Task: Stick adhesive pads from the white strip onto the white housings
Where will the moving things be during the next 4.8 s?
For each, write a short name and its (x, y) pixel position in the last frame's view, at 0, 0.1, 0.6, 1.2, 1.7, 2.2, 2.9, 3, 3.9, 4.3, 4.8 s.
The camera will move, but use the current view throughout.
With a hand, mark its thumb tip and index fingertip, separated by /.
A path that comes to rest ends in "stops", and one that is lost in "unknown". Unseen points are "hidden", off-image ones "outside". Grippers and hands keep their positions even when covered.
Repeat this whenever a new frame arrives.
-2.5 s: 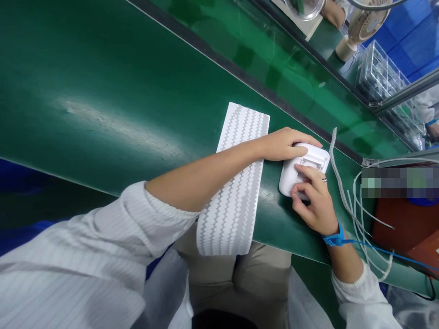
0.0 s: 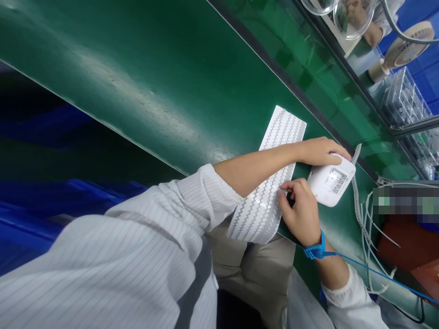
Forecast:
left hand: (333, 160)/(350, 161) (333, 160)/(350, 161) (332, 160)/(350, 162) (333, 159)/(350, 161) (333, 159)/(350, 161) (333, 159)/(349, 160) (333, 159)/(350, 161) (335, 160)/(351, 161) (335, 169)/(341, 161) stops
right hand: (282, 191)/(280, 190) (282, 191)/(280, 190) (282, 192)/(280, 192) (283, 192)/(279, 190) (282, 192)/(279, 191) (282, 192)/(279, 190) (282, 191)/(280, 192) (281, 191)/(279, 192) (329, 207)/(328, 208) stops

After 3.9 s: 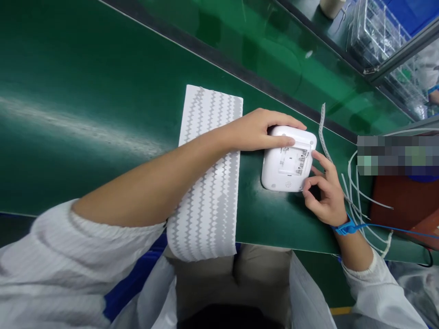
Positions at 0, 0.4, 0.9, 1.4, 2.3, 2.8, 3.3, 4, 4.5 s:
white plastic housing: (289, 160) (289, 159) (289, 158) (287, 158) (302, 165) (302, 163) (294, 154) (270, 69) (327, 33)
left hand: (294, 145)/(305, 132) (296, 144)/(306, 131) (295, 144)/(306, 131) (295, 144)/(307, 131) (298, 125)/(301, 131) (294, 138)/(300, 124) (290, 136)/(296, 114) (237, 44)/(238, 39) (236, 49)/(241, 49)
right hand: (304, 190)/(303, 193) (303, 190)/(302, 191) (301, 190)/(301, 191) (301, 189)/(305, 193) (304, 184)/(314, 169) (303, 178)/(322, 141) (311, 151)/(306, 133) (289, 82)/(297, 69) (304, 53)/(329, 35)

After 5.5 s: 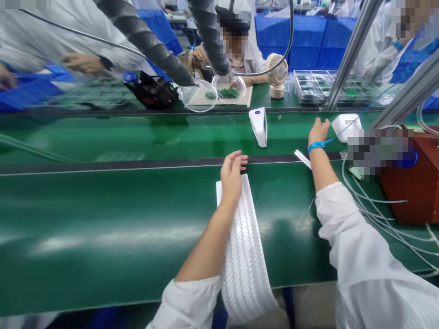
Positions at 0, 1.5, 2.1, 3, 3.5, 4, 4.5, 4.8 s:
white plastic housing: (346, 127) (326, 131) (277, 146) (239, 227) (236, 223) (264, 204) (272, 192) (272, 189)
left hand: (239, 157)/(241, 153) (244, 161)/(246, 158) (244, 156)/(241, 150) (281, 182)/(283, 162) (280, 182)/(282, 163) (280, 183)/(280, 163) stops
right hand: (319, 116)/(323, 115) (312, 134)/(341, 120) (271, 152)/(286, 125) (258, 258)/(249, 259) (256, 255)/(252, 256) (253, 255)/(249, 254) (297, 207)/(295, 208) (296, 207)/(295, 209)

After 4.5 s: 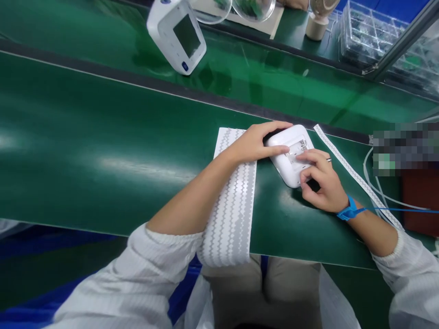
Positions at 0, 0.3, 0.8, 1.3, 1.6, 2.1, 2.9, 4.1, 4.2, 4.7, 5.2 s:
left hand: (293, 152)/(295, 127) (292, 151)/(295, 128) (294, 150)/(296, 128) (294, 150)/(296, 127) (293, 150)/(296, 128) (291, 149)/(296, 127) (291, 149)/(297, 127) (295, 145)/(302, 123) stops
right hand: (303, 183)/(302, 184) (301, 183)/(301, 185) (302, 182)/(301, 184) (302, 184)/(301, 185) (302, 184)/(301, 185) (302, 184)/(302, 184) (301, 182)/(302, 185) (245, 214)/(244, 215) stops

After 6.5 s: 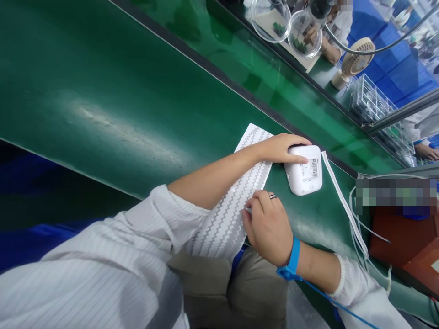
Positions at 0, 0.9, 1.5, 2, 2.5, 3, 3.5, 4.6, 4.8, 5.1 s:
white plastic housing: (304, 169) (305, 169) (305, 169) (303, 173) (296, 186) (296, 187) (296, 187) (302, 186) stops
left hand: (306, 164)/(313, 147) (307, 163)/(314, 148) (307, 162)/(314, 147) (304, 149)/(311, 151) (300, 156)/(307, 160) (301, 156)/(307, 160) (301, 159)/(306, 161) (302, 156)/(308, 160) stops
right hand: (245, 211)/(246, 211) (251, 210)/(247, 208) (250, 210)/(246, 210) (254, 214)/(247, 216) (302, 179)/(301, 182) (301, 178)/(298, 180) (299, 178)/(299, 179) (254, 219)/(240, 215) (247, 215)/(237, 214) (248, 215)/(239, 216)

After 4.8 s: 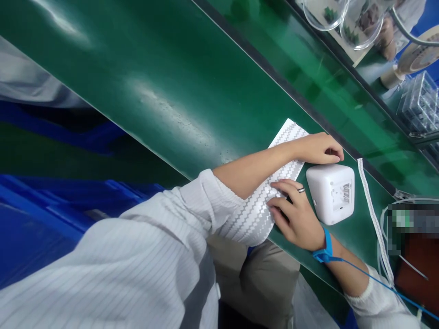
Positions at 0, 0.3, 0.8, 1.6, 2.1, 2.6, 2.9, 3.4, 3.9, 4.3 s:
white plastic housing: (331, 193) (331, 193) (331, 193) (326, 199) (326, 215) stops
left hand: (336, 161)/(343, 167) (336, 160)/(342, 166) (336, 160)/(341, 164) (334, 175)/(340, 178) (329, 192)/(331, 189) stops
right hand: (274, 210)/(265, 208) (274, 211)/(266, 210) (272, 207)/(267, 210) (344, 187)/(345, 190) (336, 200)/(339, 202) (336, 201)/(339, 202) (336, 200)/(338, 202) (336, 200)/(338, 203) (335, 201)/(339, 202) (340, 195)/(345, 192)

